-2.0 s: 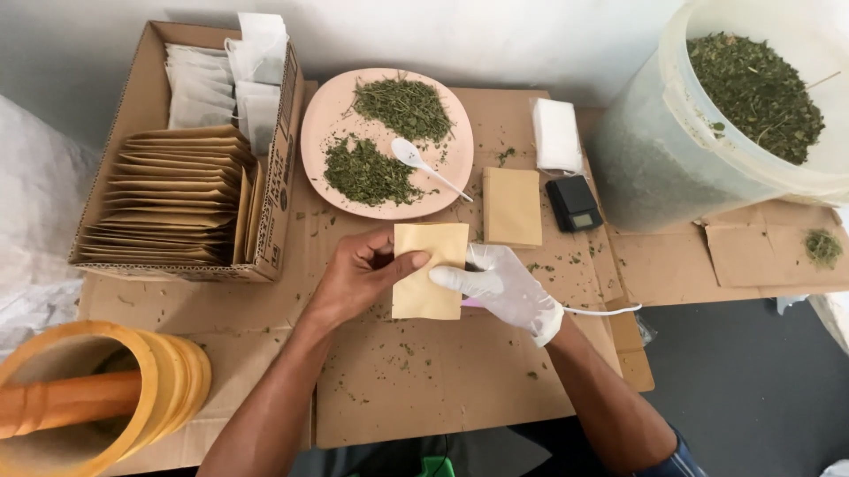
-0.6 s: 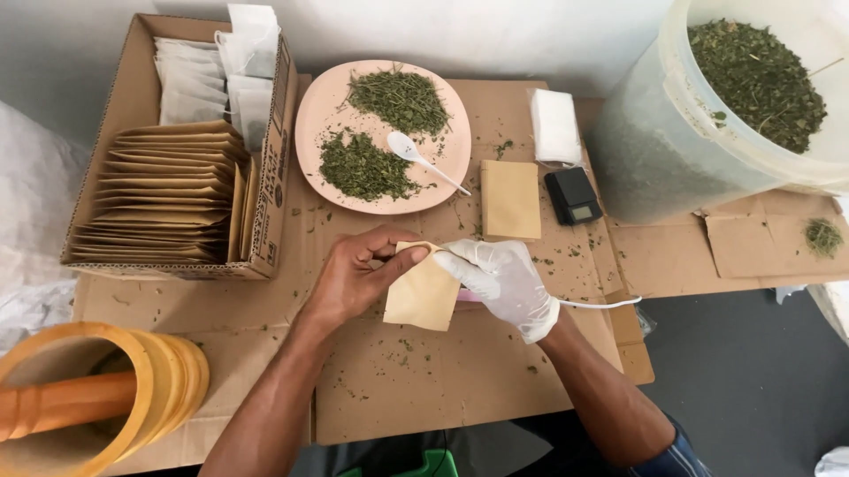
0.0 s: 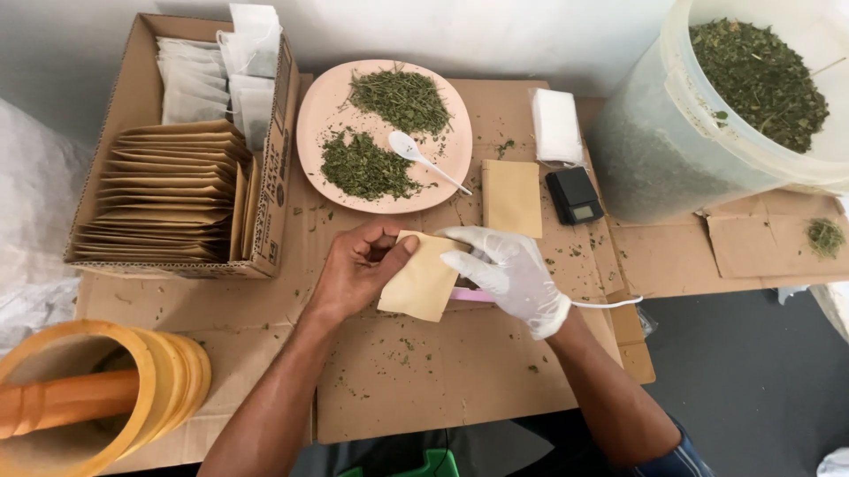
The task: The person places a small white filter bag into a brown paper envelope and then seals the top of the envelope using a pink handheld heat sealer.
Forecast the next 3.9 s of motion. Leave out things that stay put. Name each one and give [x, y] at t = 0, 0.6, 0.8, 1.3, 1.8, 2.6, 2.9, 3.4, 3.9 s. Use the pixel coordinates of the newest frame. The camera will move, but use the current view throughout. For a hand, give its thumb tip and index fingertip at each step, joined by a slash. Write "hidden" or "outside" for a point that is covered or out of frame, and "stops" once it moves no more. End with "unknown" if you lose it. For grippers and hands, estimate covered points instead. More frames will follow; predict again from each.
brown paper envelope: [422, 276] [427, 293] [419, 287] [433, 260] [416, 225] [416, 226] [432, 239] [432, 236] [440, 233]
pink handheld heat sealer: [478, 294] [478, 294] [478, 294] [478, 294] [478, 294] [482, 276] [480, 286] stops
left hand: [415, 244]/[416, 242] [427, 254]/[431, 246] [415, 247]/[417, 243] [418, 243]/[426, 230] [383, 231]/[388, 221] [373, 221]/[383, 211] [389, 227]/[409, 219] stops
right hand: [439, 256]/[441, 235] [433, 260]/[430, 252] [443, 256]/[442, 256] [456, 237]/[457, 235] [469, 269]/[476, 234] [464, 297]/[477, 264] [466, 278]/[466, 229] [466, 261]/[464, 234] [469, 256]/[466, 230]

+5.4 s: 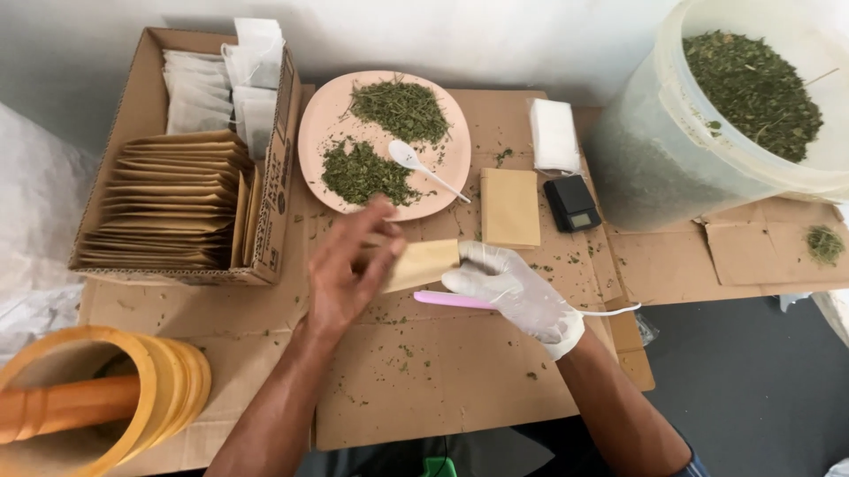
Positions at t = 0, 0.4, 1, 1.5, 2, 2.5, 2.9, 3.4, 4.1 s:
brown paper envelope: [417, 262] [419, 245] [423, 254] [422, 252] [425, 252] [429, 252] [424, 249] [403, 226] [442, 262]
left hand: [394, 243]/[388, 209] [358, 235]/[383, 255] [367, 239]/[392, 256] [363, 234]/[402, 227] [393, 248]/[404, 240] [381, 228]/[420, 215] [366, 236]/[395, 248] [365, 221]/[388, 218] [434, 257]/[434, 235]
right hand: [432, 274]/[420, 256] [456, 257]/[438, 244] [427, 283]/[391, 258] [431, 279]/[397, 249] [433, 282]/[403, 248] [439, 270]/[414, 253] [440, 260]/[421, 244] [465, 243]/[464, 210] [440, 267]/[439, 248]

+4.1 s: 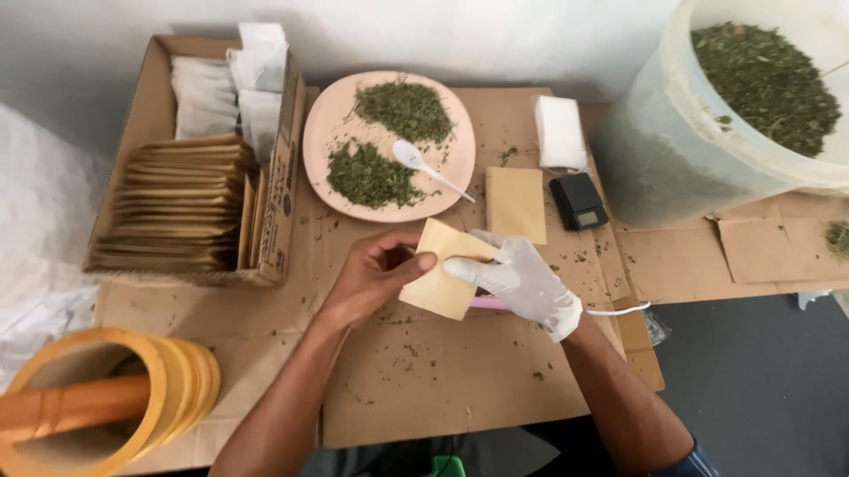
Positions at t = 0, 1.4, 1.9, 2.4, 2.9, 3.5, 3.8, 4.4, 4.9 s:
brown paper envelope: [446, 268] [434, 308] [434, 308] [428, 303] [430, 286] [416, 270] [411, 260] [433, 278] [430, 279]
pink handheld heat sealer: [490, 302] [490, 302] [490, 302] [490, 302] [490, 302] [479, 295] [541, 268] [472, 266] [468, 264]
left hand: [437, 263]/[437, 240] [409, 271]/[420, 258] [413, 270]/[423, 255] [422, 261]/[426, 258] [420, 251]/[430, 241] [390, 238]/[403, 246] [384, 232]/[397, 236] [419, 252]/[437, 244] [415, 250]/[434, 246]
right hand: [443, 272]/[442, 253] [466, 280]/[446, 262] [450, 280]/[442, 260] [444, 267]/[446, 274] [452, 247]/[452, 248] [483, 319]/[484, 275] [528, 297]/[541, 252] [468, 285]/[476, 243] [468, 280]/[470, 250]

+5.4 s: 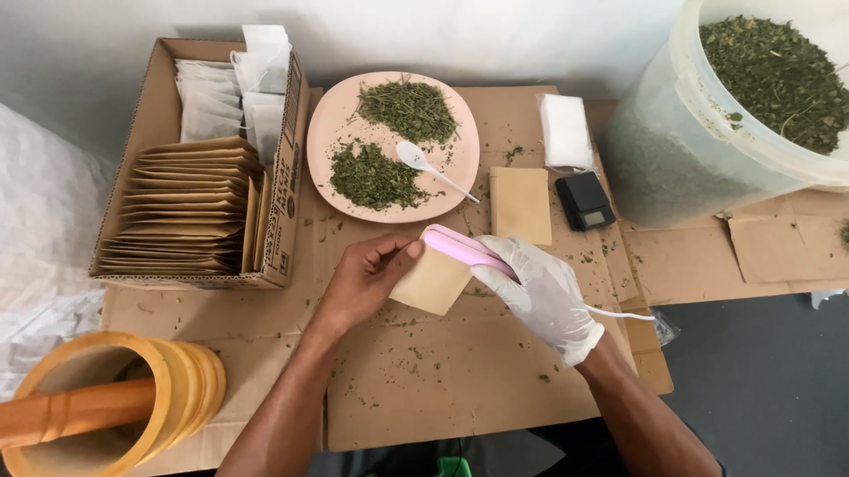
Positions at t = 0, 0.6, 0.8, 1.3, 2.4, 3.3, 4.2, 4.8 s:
pink handheld heat sealer: [475, 254] [477, 252] [477, 252] [476, 250] [477, 249] [475, 251] [486, 272] [478, 247]
right hand: [475, 269]/[480, 241] [477, 268]/[482, 241] [477, 267]/[481, 240] [475, 263]/[479, 235] [472, 259]/[468, 244] [475, 257]/[464, 250] [486, 265]/[480, 294] [477, 262]/[478, 233]

